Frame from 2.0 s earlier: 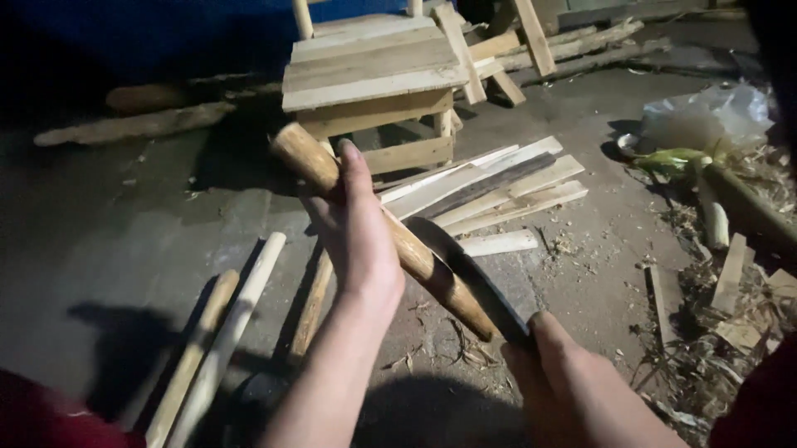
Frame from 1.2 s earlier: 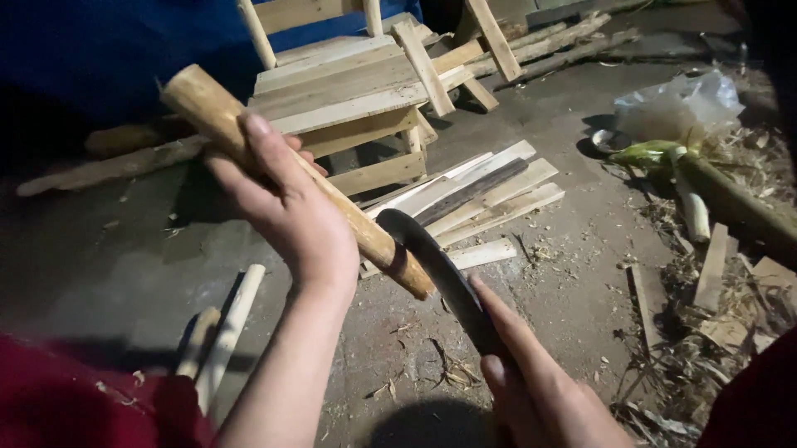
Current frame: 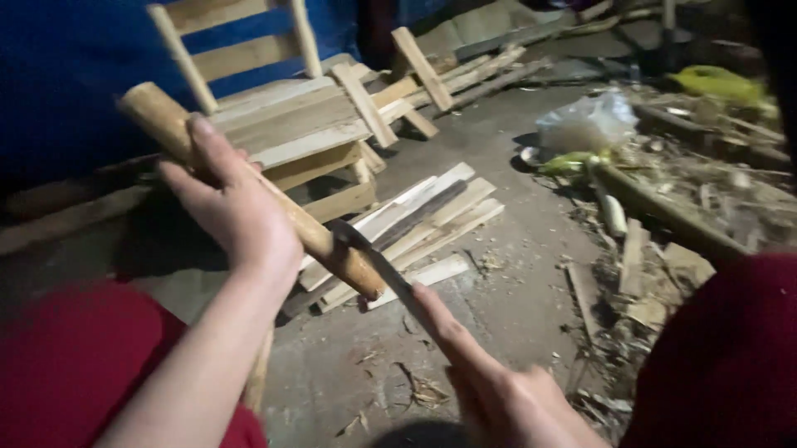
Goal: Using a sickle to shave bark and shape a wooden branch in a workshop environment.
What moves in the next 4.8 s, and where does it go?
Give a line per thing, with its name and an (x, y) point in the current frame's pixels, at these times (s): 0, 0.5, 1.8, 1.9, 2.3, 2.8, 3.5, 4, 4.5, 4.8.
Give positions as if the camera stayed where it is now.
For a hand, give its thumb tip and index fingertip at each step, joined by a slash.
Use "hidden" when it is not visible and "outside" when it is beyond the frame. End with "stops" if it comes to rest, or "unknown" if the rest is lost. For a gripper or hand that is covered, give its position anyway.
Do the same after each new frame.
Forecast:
short peeled wooden branch: (264, 197) (275, 196) (276, 207) (265, 210) (261, 206) (265, 213) (264, 202) (269, 199) (276, 196) (278, 201)
dark curved sickle: (408, 296) (415, 293) (422, 302) (427, 313) (399, 290) (397, 288) (401, 290) (415, 301) (419, 299) (402, 281)
left hand: (200, 130)/(195, 128) (204, 140)/(224, 137) (212, 163)/(241, 148) (198, 164)/(219, 145) (191, 162)/(202, 145) (194, 171)/(211, 161) (210, 159)/(212, 142) (212, 148)/(221, 128) (214, 145)/(226, 127) (227, 152)/(238, 134)
right hand: (456, 380)/(429, 288) (469, 378)/(431, 283) (471, 381)/(430, 290) (475, 395)/(435, 303) (461, 384)/(420, 286) (456, 375)/(413, 276) (461, 385)/(412, 281) (472, 395)/(430, 298) (476, 394)/(430, 296) (466, 381)/(419, 282)

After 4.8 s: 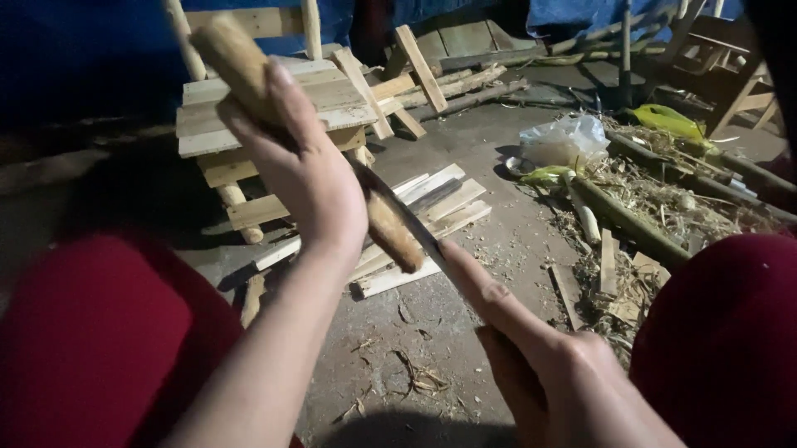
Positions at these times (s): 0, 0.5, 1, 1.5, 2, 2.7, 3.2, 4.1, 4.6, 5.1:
short peeled wooden branch: (318, 152) (296, 133) (284, 141) (294, 146) (287, 146) (285, 157) (299, 161) (290, 170) (284, 160) (278, 166)
dark curved sickle: (433, 249) (450, 288) (428, 250) (441, 257) (436, 254) (443, 266) (425, 246) (434, 264) (444, 270) (445, 279)
left hand: (288, 82)/(275, 76) (251, 65)/(242, 49) (231, 68)/(222, 52) (241, 80)/(230, 66) (227, 75)/(220, 68) (209, 81)/(194, 72) (231, 85)/(236, 84) (211, 98)/(213, 102) (213, 88)/(216, 97) (189, 92)/(165, 107)
right hand: (493, 349)/(454, 249) (497, 366)/(458, 281) (489, 346)/(455, 254) (491, 347)/(457, 258) (496, 352)/(452, 252) (497, 353)/(457, 264) (484, 348)/(444, 246) (489, 357)/(445, 262) (490, 357)/(454, 267) (494, 362)/(461, 278)

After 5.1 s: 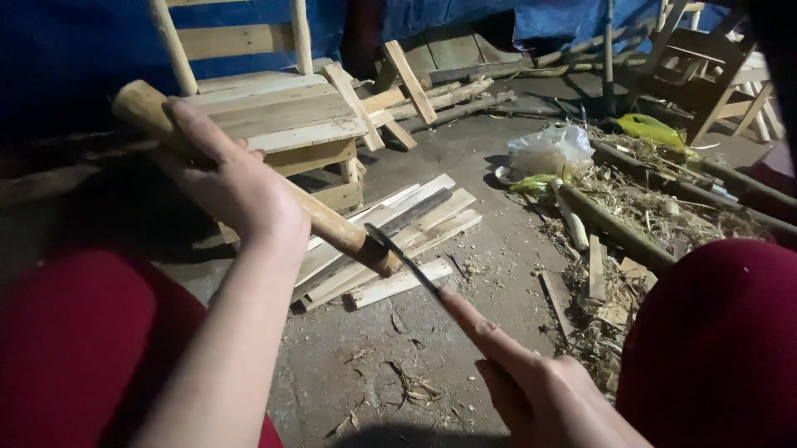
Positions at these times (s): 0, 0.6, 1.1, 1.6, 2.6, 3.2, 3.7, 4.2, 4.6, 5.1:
short peeled wooden branch: (268, 184) (256, 172) (301, 201) (373, 234) (358, 168) (375, 180) (376, 220) (363, 253) (382, 314) (393, 322)
dark curved sickle: (435, 291) (427, 281) (473, 306) (495, 245) (504, 276) (487, 303) (496, 304) (515, 297) (491, 301) (493, 310)
left hand: (179, 117)/(156, 130) (166, 112)/(153, 111) (150, 155)/(229, 144) (277, 170)/(331, 182) (363, 160)/(365, 139) (362, 187)/(402, 146) (379, 204)/(394, 210) (380, 235)/(373, 258) (388, 265)/(383, 261) (393, 267)/(382, 251)
right hand: (484, 372)/(450, 290) (484, 372)/(445, 285) (480, 353)/(460, 318) (507, 276)/(478, 328) (536, 316)/(478, 317) (517, 341)/(465, 345) (511, 337)/(476, 346) (527, 331)/(507, 347) (508, 340)/(489, 338) (510, 358)/(498, 356)

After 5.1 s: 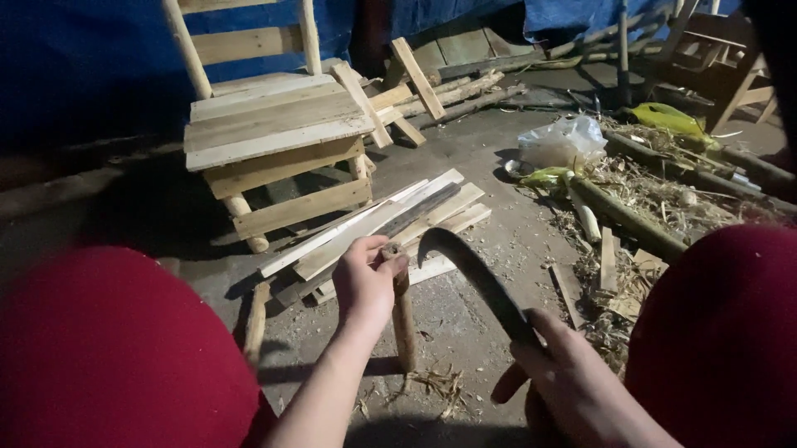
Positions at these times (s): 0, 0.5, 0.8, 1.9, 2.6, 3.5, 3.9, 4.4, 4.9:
short peeled wooden branch: (402, 314) (404, 314) (357, 253) (327, 237) (327, 245) (309, 246) (313, 246) (323, 249) (372, 236)
dark curved sickle: (501, 302) (492, 309) (492, 300) (444, 315) (441, 332) (457, 333) (440, 327) (512, 292) (509, 262)
left hand: (402, 260)/(392, 245) (393, 251)/(390, 246) (334, 159)/(326, 169) (250, 155)/(248, 165) (232, 161)/(228, 165) (216, 161)/(203, 162) (214, 163)/(204, 166) (197, 177)/(210, 179) (328, 187)/(346, 188)
right hand: (518, 350)/(505, 348) (513, 361)/(498, 356) (507, 350)/(500, 361) (479, 387)/(495, 375) (504, 392)/(507, 379) (547, 389)/(523, 372) (523, 385)/(516, 376) (519, 332)/(498, 352) (515, 300)/(544, 348)

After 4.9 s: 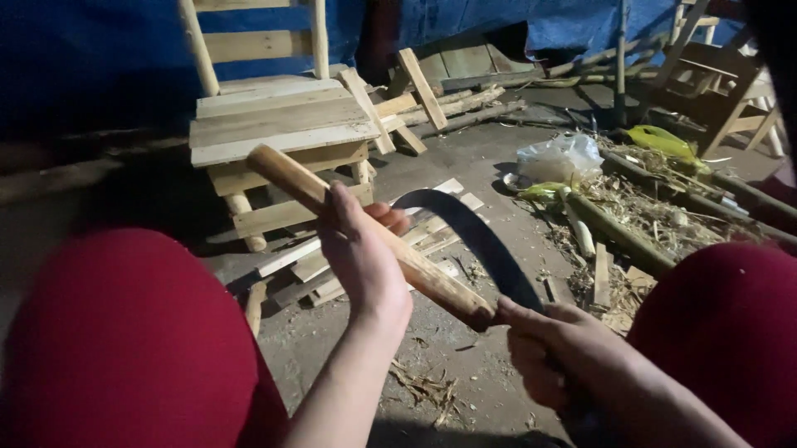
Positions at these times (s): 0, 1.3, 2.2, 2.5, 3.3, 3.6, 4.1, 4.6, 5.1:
short peeled wooden branch: (374, 236) (310, 199) (325, 211) (322, 210) (329, 208) (313, 201) (287, 183) (284, 191) (240, 206)
dark curved sickle: (504, 268) (472, 324) (461, 309) (463, 312) (468, 319) (471, 322) (488, 334) (494, 294) (419, 301)
left hand: (333, 187)/(349, 189) (294, 176)/(270, 171) (303, 188)/(305, 179) (308, 187)/(294, 175) (310, 178)/(300, 164) (292, 172)/(293, 169) (250, 156)/(237, 148) (244, 166)/(265, 155) (180, 179)/(224, 168)
right hand: (509, 305)/(536, 351) (498, 383)/(494, 378) (488, 376)/(487, 365) (490, 378)/(488, 372) (503, 387)/(502, 381) (514, 389)/(501, 381) (542, 409)/(544, 393) (520, 383)/(504, 322) (488, 397)/(462, 313)

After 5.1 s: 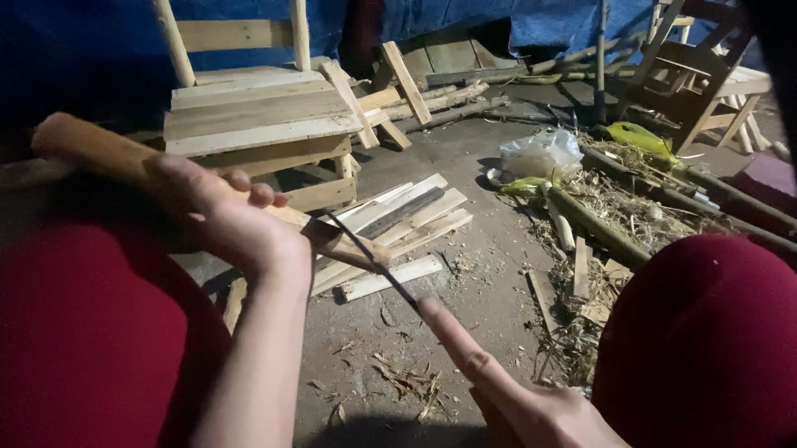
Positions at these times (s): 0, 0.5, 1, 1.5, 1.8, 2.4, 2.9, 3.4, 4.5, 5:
short peeled wooden branch: (224, 199) (242, 214) (245, 211) (230, 204) (216, 201) (317, 176) (304, 184) (278, 177) (320, 215) (326, 212)
dark curved sickle: (408, 296) (429, 309) (423, 309) (433, 308) (448, 312) (452, 292) (449, 287) (460, 295) (437, 285) (430, 280)
left hand: (159, 170)/(207, 159) (174, 184)/(215, 178) (182, 179)/(216, 200) (173, 174)/(239, 181) (146, 170)/(217, 179) (307, 150)/(322, 150) (274, 151)/(289, 146) (240, 157)/(260, 138) (277, 198)/(283, 178) (273, 192)/(292, 173)
right hand: (477, 391)/(452, 307) (493, 389)/(456, 312) (502, 397)/(461, 327) (499, 365)/(459, 321) (510, 350)/(466, 324) (506, 374)/(467, 274) (510, 382)/(467, 279) (516, 387)/(471, 293) (499, 385)/(462, 288) (500, 389)/(467, 287)

